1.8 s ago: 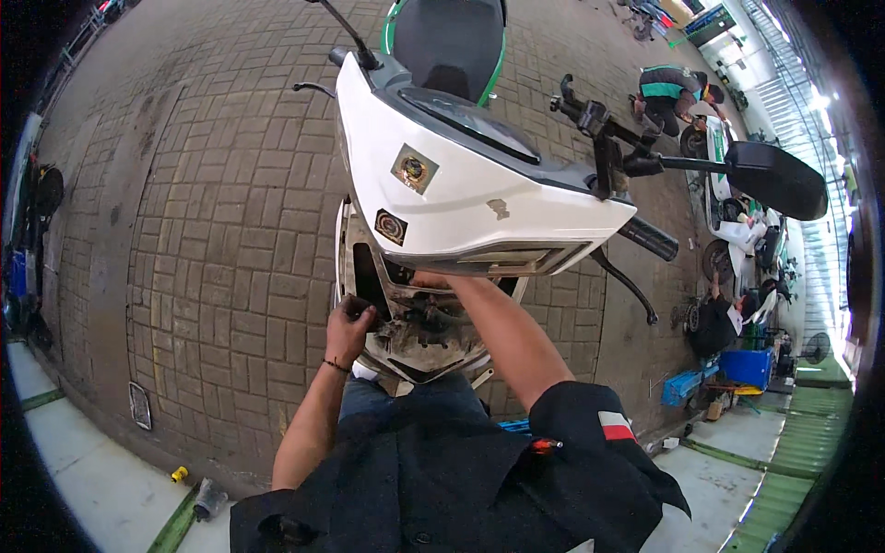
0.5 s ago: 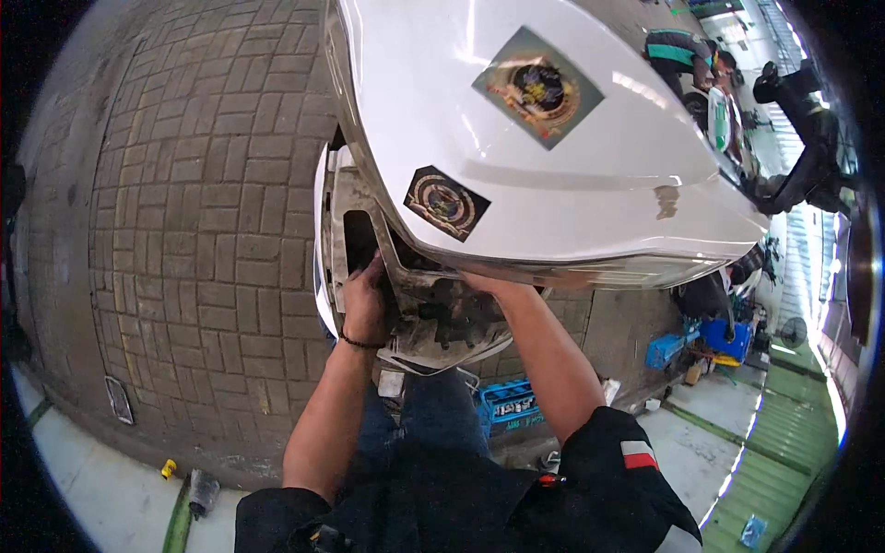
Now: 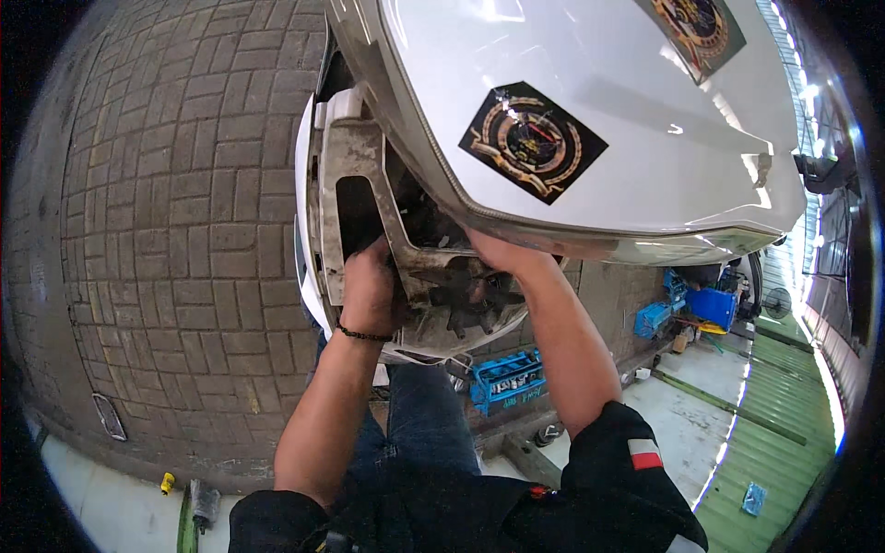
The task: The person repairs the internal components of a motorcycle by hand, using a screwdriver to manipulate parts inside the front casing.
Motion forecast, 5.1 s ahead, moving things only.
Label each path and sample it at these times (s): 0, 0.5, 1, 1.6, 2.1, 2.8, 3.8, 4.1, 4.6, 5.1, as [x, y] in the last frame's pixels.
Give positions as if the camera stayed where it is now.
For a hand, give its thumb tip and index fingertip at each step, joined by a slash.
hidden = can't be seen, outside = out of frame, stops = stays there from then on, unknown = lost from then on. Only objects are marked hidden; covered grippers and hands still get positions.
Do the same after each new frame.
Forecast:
left hand: [392, 233]/[416, 232] [393, 232]/[415, 227] [379, 300]/[373, 292] [435, 206]/[445, 185] [420, 196]/[435, 168] [437, 201]/[443, 165] [433, 214]/[436, 181] [445, 210]/[441, 187] [454, 202]/[441, 188] [454, 206]/[441, 191]
right hand: [461, 216]/[462, 196] [445, 230]/[453, 206] [449, 225]/[451, 200] [458, 232]/[453, 213] [450, 218]/[444, 202] [462, 222]/[466, 194] [485, 227]/[482, 203] [481, 230]/[475, 208] [488, 220]/[485, 193] [489, 216]/[489, 182]

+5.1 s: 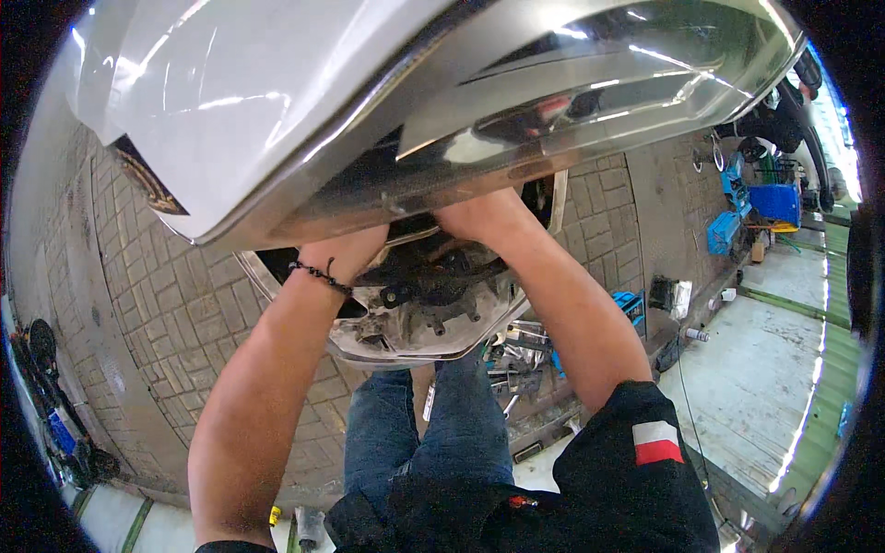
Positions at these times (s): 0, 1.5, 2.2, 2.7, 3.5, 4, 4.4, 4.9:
left hand: [390, 188]/[379, 177] [374, 183]/[363, 173] [374, 188]/[372, 169] [367, 183]/[363, 170] [368, 192]/[372, 173] [369, 187]/[376, 166] [376, 188]/[378, 168] [363, 186]/[372, 166]
right hand: [434, 183]/[422, 144] [421, 160]/[389, 134] [409, 155]/[395, 128] [404, 159]/[395, 137] [406, 156]/[390, 140] [401, 153]/[394, 138] [409, 153]/[389, 136] [399, 155]/[392, 137]

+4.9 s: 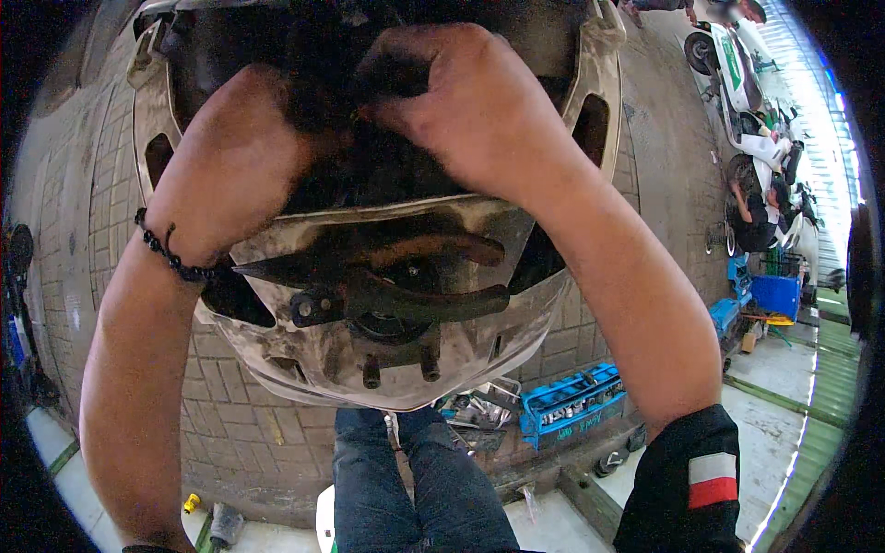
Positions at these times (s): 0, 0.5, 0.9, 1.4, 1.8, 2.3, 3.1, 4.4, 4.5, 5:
dark long-nose pliers: [354, 276] [354, 276] [361, 272] [492, 174] [500, 190] [444, 165] [442, 163] [388, 108] [371, 107] [371, 105]
left hand: [320, 136]/[343, 114] [333, 146]/[339, 124] [343, 132]/[337, 119] [340, 134]/[339, 114] [324, 140]/[309, 126] [315, 141]/[306, 137] [336, 144]/[322, 129] [340, 163]/[341, 129] [332, 158]/[335, 132] [323, 151]/[326, 129]
right hand: [382, 104]/[381, 81] [426, 296]/[420, 239] [411, 312]/[422, 270] [532, 326]/[494, 217] [567, 263]/[545, 192] [512, 246]/[520, 221] [508, 219]/[515, 199] [430, 165]/[425, 117] [401, 149]/[407, 110] [398, 143]/[412, 113]

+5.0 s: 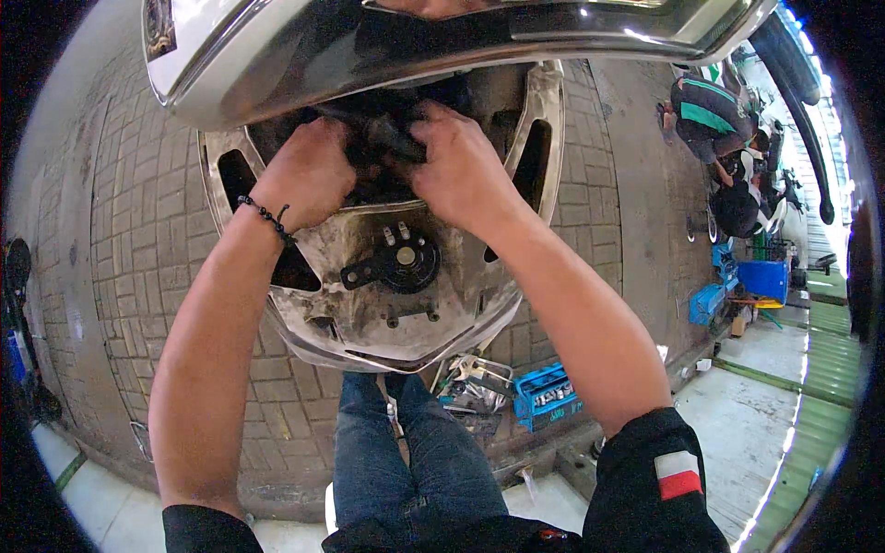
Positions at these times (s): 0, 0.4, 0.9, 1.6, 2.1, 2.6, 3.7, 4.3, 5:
left hand: [349, 166]/[348, 149] [341, 163]/[342, 150] [368, 159]/[360, 147] [345, 171]/[339, 160] [344, 165]/[343, 155] [350, 165]/[357, 147] [339, 173]/[336, 163] [344, 172]/[344, 159] [340, 168]/[343, 154]

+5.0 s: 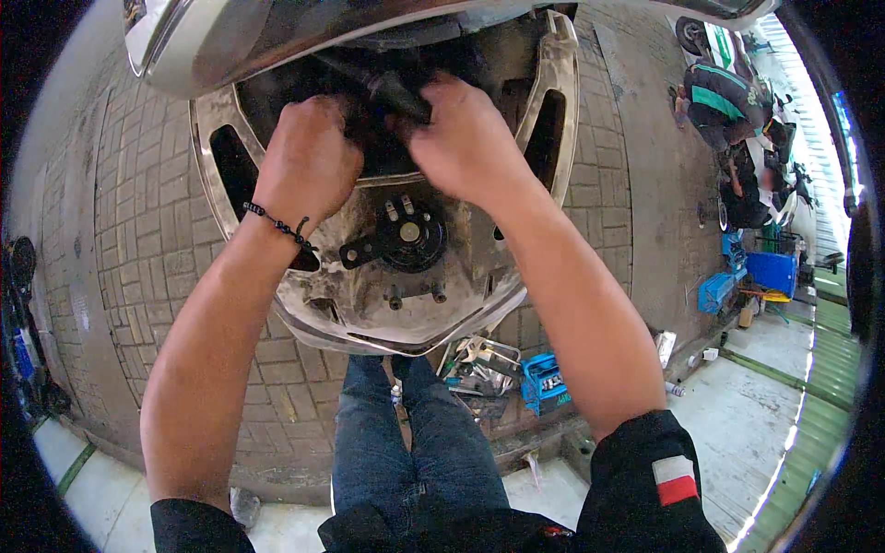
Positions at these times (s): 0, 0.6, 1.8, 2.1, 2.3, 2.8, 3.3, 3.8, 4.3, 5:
dark long-nose pliers: [387, 90] [467, 174] [437, 145] [436, 145] [435, 147] [461, 141] [460, 146] [459, 143] [460, 145] [444, 118]
left hand: [338, 142]/[342, 127] [372, 140]/[349, 134] [358, 135]/[346, 125] [359, 131]/[349, 118] [357, 130]/[348, 115] [360, 127]/[350, 111] [368, 121]/[349, 108] [364, 132]/[349, 115] [357, 127]/[348, 119] [373, 134]/[367, 115]
right hand: [411, 126]/[418, 111] [506, 208]/[524, 209] [477, 185]/[489, 176] [473, 190]/[486, 181] [475, 186]/[484, 180] [511, 164]/[512, 164] [510, 170]/[511, 169] [508, 170]/[510, 167] [510, 170]/[510, 167] [471, 147]/[493, 135]

